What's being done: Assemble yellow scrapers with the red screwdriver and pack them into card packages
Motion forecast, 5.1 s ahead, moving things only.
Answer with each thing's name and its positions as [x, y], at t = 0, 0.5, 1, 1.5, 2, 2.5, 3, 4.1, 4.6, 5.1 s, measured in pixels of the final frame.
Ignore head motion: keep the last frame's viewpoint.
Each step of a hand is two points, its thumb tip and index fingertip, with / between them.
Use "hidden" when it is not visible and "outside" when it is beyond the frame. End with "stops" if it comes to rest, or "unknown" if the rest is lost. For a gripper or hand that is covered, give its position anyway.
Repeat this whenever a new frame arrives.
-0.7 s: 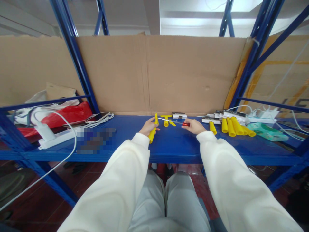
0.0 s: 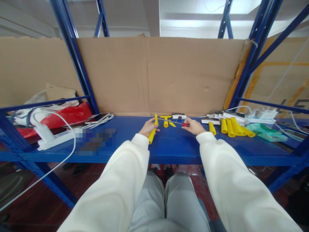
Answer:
left hand: [159, 126]/[156, 117] [159, 126]/[156, 117] [157, 126]/[156, 118] [154, 127]/[158, 124] [156, 126]/[155, 121] [157, 126]/[153, 120] [159, 126]/[155, 121] [156, 126]/[155, 123] stops
right hand: [182, 126]/[184, 125] [181, 127]/[184, 127] [181, 127]/[183, 127] [181, 127]/[183, 127] [182, 129]/[182, 128] [187, 131]/[183, 129] [185, 130]/[182, 128] [191, 129]/[187, 127] [192, 129]/[186, 126] unknown

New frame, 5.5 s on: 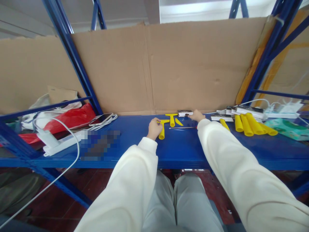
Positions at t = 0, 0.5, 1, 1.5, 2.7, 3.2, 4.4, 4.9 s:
yellow scraper: [162, 130] [162, 130] [163, 131] [162, 130] hidden [157, 124] [174, 126] [177, 126]
black and white card package: [185, 113] [184, 113] [184, 113] [184, 101] [178, 107] [175, 110] [168, 117] [170, 115]
right hand: [188, 116]/[192, 113] [188, 115]/[192, 112] [188, 115]/[191, 112] [189, 104]/[194, 100] [183, 110]/[183, 111] [180, 110]/[183, 113] [174, 117]/[178, 118] [176, 115]/[180, 117]

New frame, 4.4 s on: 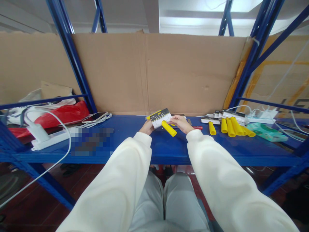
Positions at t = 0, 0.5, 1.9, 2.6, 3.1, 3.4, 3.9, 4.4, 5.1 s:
yellow scraper: [167, 127] [170, 127] [172, 130] [173, 131] [177, 126] [205, 122] [216, 126] [214, 128] [218, 128]
black and white card package: [160, 117] [163, 115] [160, 119] [161, 118] [166, 112] [199, 106] [208, 116] stops
left hand: [160, 115]/[160, 115] [158, 115]/[159, 116] [157, 119]/[154, 116] [155, 118]/[153, 114] [158, 115]/[155, 111] [156, 116]/[155, 113] stops
right hand: [167, 118]/[170, 119] [169, 116]/[172, 118] [164, 125]/[168, 117] [166, 128]/[159, 123] [172, 123]/[165, 118] [198, 118]/[195, 111] [210, 125]/[206, 123] [207, 123]/[206, 123] [205, 125]/[207, 124]

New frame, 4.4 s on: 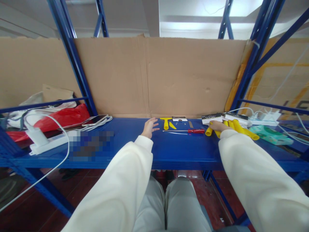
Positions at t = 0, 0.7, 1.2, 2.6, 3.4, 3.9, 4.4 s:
yellow scraper: [166, 123] [166, 123] [166, 123] [159, 125] [152, 130] stops
left hand: [157, 120]/[157, 117] [157, 120]/[157, 118] [165, 127]/[166, 123] [159, 127]/[156, 121] [158, 130]/[161, 124] [160, 131]/[161, 127] [162, 131]/[162, 125]
right hand: [209, 126]/[208, 125] [207, 128]/[208, 127] [205, 118]/[206, 115] [195, 128]/[191, 127] [190, 124]/[193, 123] [188, 123]/[194, 123] [191, 124]/[191, 123]

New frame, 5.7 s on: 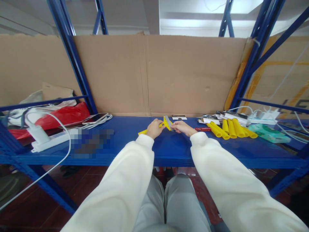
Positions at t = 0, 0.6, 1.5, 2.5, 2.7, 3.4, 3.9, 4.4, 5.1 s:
yellow clamp plate: [172, 124] [172, 124] [172, 124] [171, 122] [170, 122] [177, 113] [178, 117] [172, 120] [170, 122]
right hand: [169, 126]/[173, 127] [168, 126]/[172, 127] [177, 123]/[174, 125] [172, 126]/[174, 126] [174, 126]/[174, 124] [181, 111]/[180, 108] [174, 116]/[179, 113] [170, 121]/[174, 121] [168, 122]/[174, 123]

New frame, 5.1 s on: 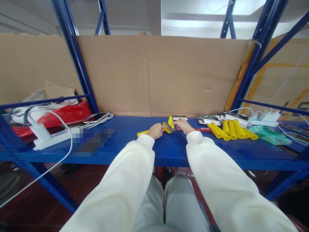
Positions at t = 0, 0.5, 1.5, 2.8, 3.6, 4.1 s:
right hand: [169, 123]/[174, 124] [168, 124]/[171, 125] [167, 125]/[168, 123] [166, 123]/[165, 127] [166, 123]/[164, 127] [167, 123]/[164, 125]

